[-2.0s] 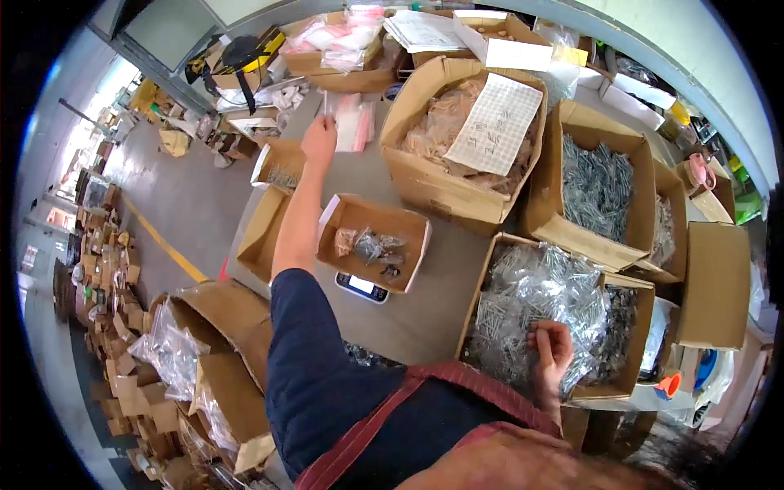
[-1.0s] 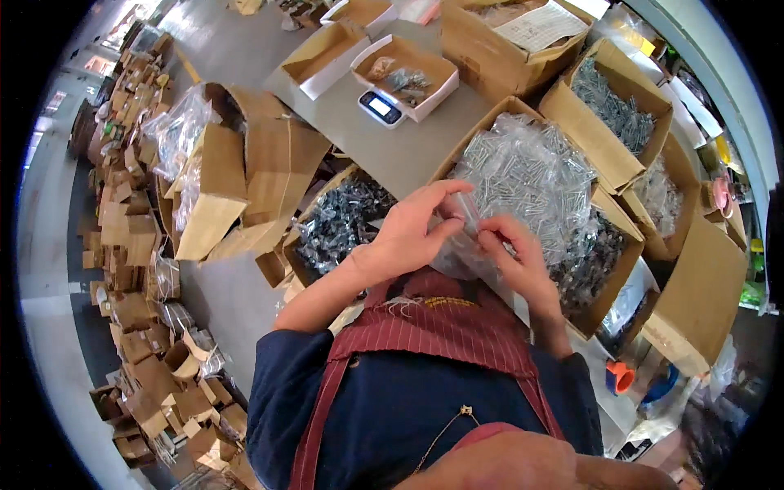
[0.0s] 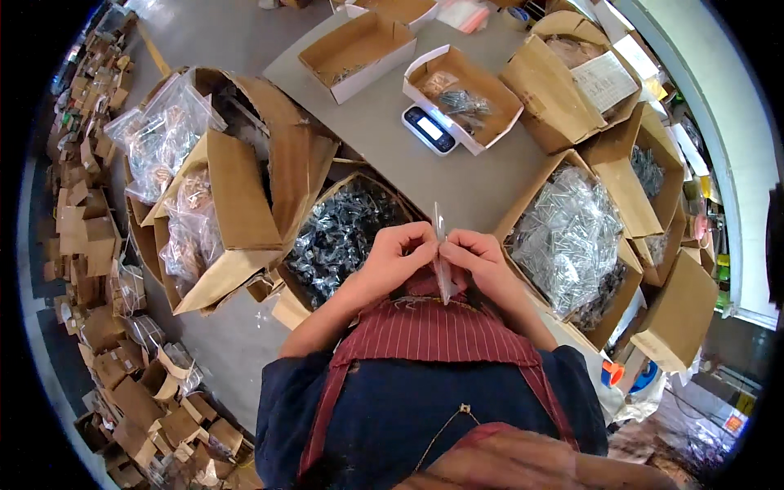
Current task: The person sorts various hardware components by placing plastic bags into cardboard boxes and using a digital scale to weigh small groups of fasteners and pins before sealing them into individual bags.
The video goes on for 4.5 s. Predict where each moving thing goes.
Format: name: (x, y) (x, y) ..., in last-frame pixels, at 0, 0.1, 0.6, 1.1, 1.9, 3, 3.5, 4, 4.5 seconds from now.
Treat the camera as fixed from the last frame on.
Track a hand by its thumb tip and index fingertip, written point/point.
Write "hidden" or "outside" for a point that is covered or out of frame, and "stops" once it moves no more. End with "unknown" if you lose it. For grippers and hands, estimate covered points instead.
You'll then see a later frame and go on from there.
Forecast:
clear zip bag: (442, 254) (434, 250) (438, 217) (411, 183) (428, 166) (478, 190) (467, 183) (466, 184) (465, 193)
packet of bluish screws: (452, 102) (452, 102) (452, 102) (452, 102) (452, 102) (452, 102) (456, 100) (472, 171) hidden
left hand: (437, 246)/(433, 255) (432, 244)/(429, 252) (423, 223)/(413, 224) (434, 211)/(428, 198) (414, 167)/(408, 165) (463, 178)/(467, 180) (452, 174)/(455, 172) stops
right hand: (444, 250)/(447, 265) (436, 248)/(439, 260) (470, 226)/(470, 222) (454, 204)/(452, 169) (494, 87)/(491, 90) (484, 120)/(486, 113) (458, 94)/(463, 90) (476, 153)/(481, 160) (473, 108)/(479, 105)

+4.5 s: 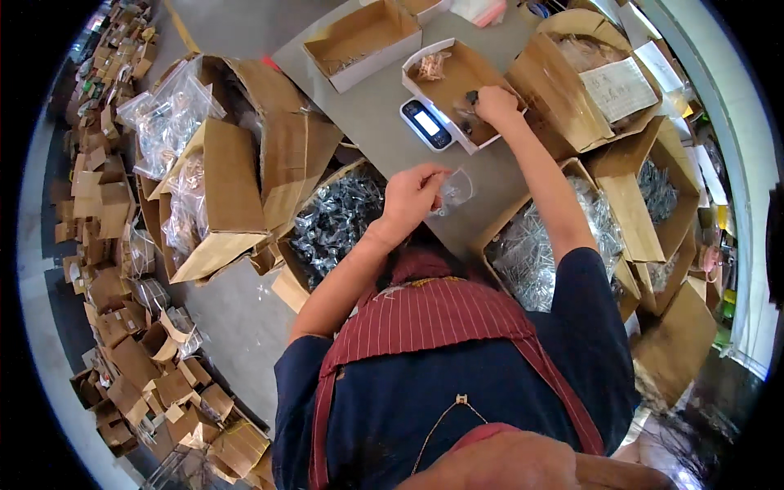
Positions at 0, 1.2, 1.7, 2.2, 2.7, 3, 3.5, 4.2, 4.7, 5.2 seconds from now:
clear zip bag: (452, 192) (444, 184) (432, 194) (437, 182) (438, 180) (437, 184) (427, 190) (439, 197) (449, 187) (447, 177)
small clear packet of metal pins: (464, 113) (464, 104) (432, 190) hidden hidden hidden hidden hidden hidden hidden
small packet of dark round fittings: (466, 126) (466, 126) (466, 126) (467, 105) (439, 184) (438, 186) hidden hidden hidden hidden
packet of wooden dowels: (431, 66) (431, 66) (431, 66) (431, 66) (431, 65) (445, 63) (442, 182) hidden hidden (438, 189)
left hand: (440, 175)/(448, 173) (425, 169)/(434, 169) (421, 170)/(430, 169) (416, 171)/(424, 169) (416, 169)/(424, 167) (416, 171)/(424, 170) (409, 169)/(417, 167) (436, 184)/(444, 172) (428, 180)/(427, 163) (428, 183)/(419, 165)
right hand: (479, 104)/(487, 101) (476, 106)/(476, 97) (449, 178)/(439, 175) (467, 114)/(463, 101) (439, 74)/(442, 62) (438, 60)/(449, 55) (451, 179)/(436, 167) (445, 205)/(442, 186) (473, 179)/(471, 172) (490, 175)/(487, 154)

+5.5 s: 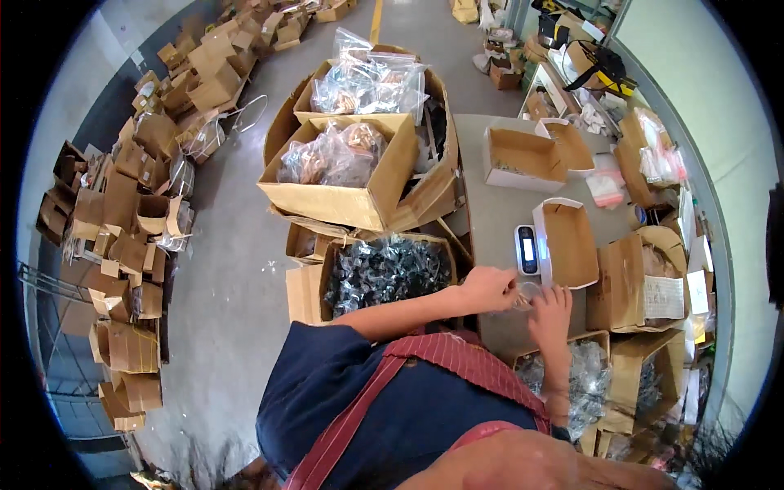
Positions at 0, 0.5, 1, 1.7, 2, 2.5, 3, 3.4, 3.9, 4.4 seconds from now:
clear zip bag: (523, 296) (510, 307) (501, 307) (496, 307) (497, 304) (495, 301) (499, 301) (498, 302) (485, 250) (377, 125)
packet of wooden dowels: (521, 299) (512, 303) (504, 308) (502, 309) (501, 309) (499, 310) (502, 309) (500, 309) hidden hidden
left hand: (514, 293)/(509, 284) (505, 298)/(507, 292) (499, 289)/(498, 283) (497, 294)/(496, 288) (493, 291)/(494, 285) (482, 272)/(480, 267) (485, 268)/(483, 263) (484, 275)/(486, 262) (472, 249)/(494, 242) (435, 169)/(473, 162)
right hand: (531, 311)/(533, 301) (518, 306)/(522, 303) (518, 304)/(522, 300) (505, 298)/(509, 293) (505, 298)/(509, 295) (519, 310)/(525, 307) (526, 314)/(530, 312) (523, 315)/(527, 311) (545, 301)/(544, 295) (570, 329)/(567, 326)

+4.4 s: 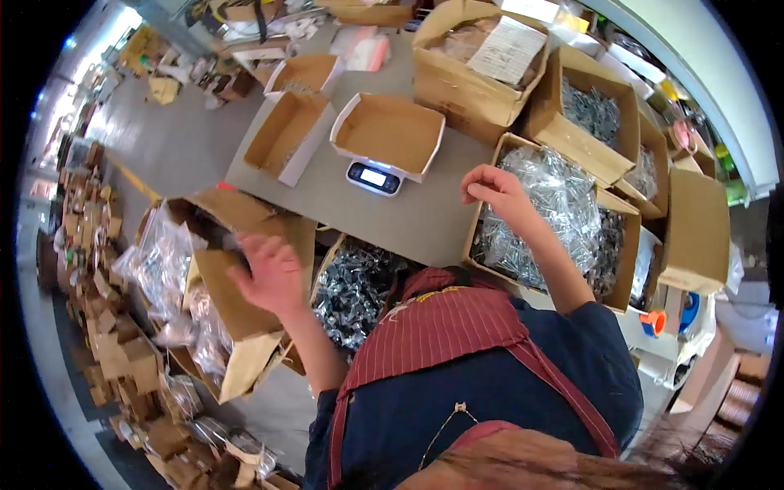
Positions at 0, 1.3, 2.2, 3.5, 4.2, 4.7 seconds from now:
packet of wooden dowels: hidden (452, 50) (506, 98) (570, 213) (560, 203) (563, 207)
packet of bluish screws: hidden hidden (608, 104) (565, 239) (551, 231) (555, 235)
left hand: (232, 280)/(238, 236) (463, 58)/(458, 51) (498, 84)/(520, 95) (575, 220)/(576, 225) (565, 213)/(568, 217) (566, 215)/(572, 220)
right hand: (471, 187)/(466, 188) (622, 170)/(620, 164) (600, 112)/(612, 117) (611, 232)/(609, 226) (635, 304)/(640, 296) (652, 304)/(649, 302)

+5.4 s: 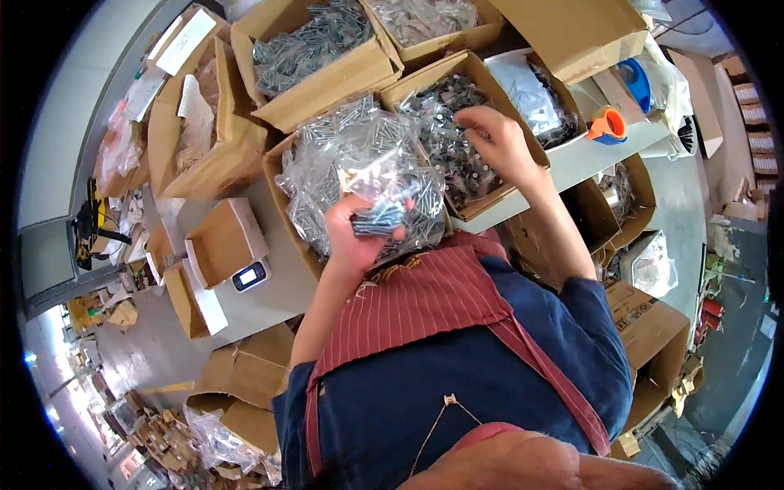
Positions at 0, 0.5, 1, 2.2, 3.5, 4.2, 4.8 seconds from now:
packet of wooden dowels: (368, 181) (324, 197) (313, 211) (223, 247) stops
packet of bluish screws: (380, 217) (345, 233) (343, 243) (235, 263) stops
small packet of dark round fittings: (458, 127) (437, 115) (417, 123) (216, 259) stops
clear zip bag: hidden hidden hidden (162, 203) (188, 261) (258, 290) (271, 307)
left hand: (363, 199)/(393, 178) (321, 219)/(345, 187) (319, 235)/(341, 207) (185, 210)/(181, 209) (164, 268)/(177, 269) (243, 300)/(243, 302) (269, 306)/(279, 308)
right hand: (465, 137)/(459, 122) (437, 117)/(438, 114) (417, 135)/(413, 121) (247, 184)/(246, 182) (216, 246)/(208, 231) (283, 288)/(285, 285) (272, 308)/(285, 313)

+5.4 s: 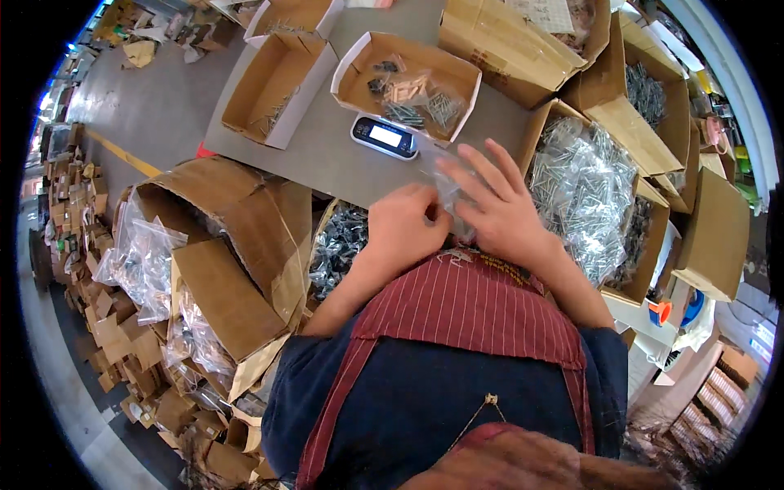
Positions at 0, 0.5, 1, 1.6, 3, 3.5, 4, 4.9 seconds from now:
packet of wooden dowels: (407, 89) (407, 89) (407, 89) (407, 89) (407, 89) (396, 80) (443, 163) (426, 176)
packet of thin silver nails: (442, 109) (442, 109) (441, 94) (466, 116) (440, 208) hidden hidden hidden
clear zip bag: (448, 190) (402, 160) (378, 158) (432, 174) (435, 205) (444, 177) (428, 177) (424, 188)
left hand: (438, 206)/(428, 205) (382, 191)/(368, 191) (372, 182)/(354, 149) (412, 174)/(413, 159) (432, 178)/(439, 174) (417, 176)/(426, 174) (411, 170)/(419, 168) (406, 179)/(417, 171)
right hand: (475, 204)/(466, 188) (450, 156)/(443, 133) (453, 104)/(451, 77) (497, 109)/(486, 74) (465, 192)/(450, 187) (425, 77)/(408, 72) (466, 141)/(439, 136) (462, 180)/(450, 173)

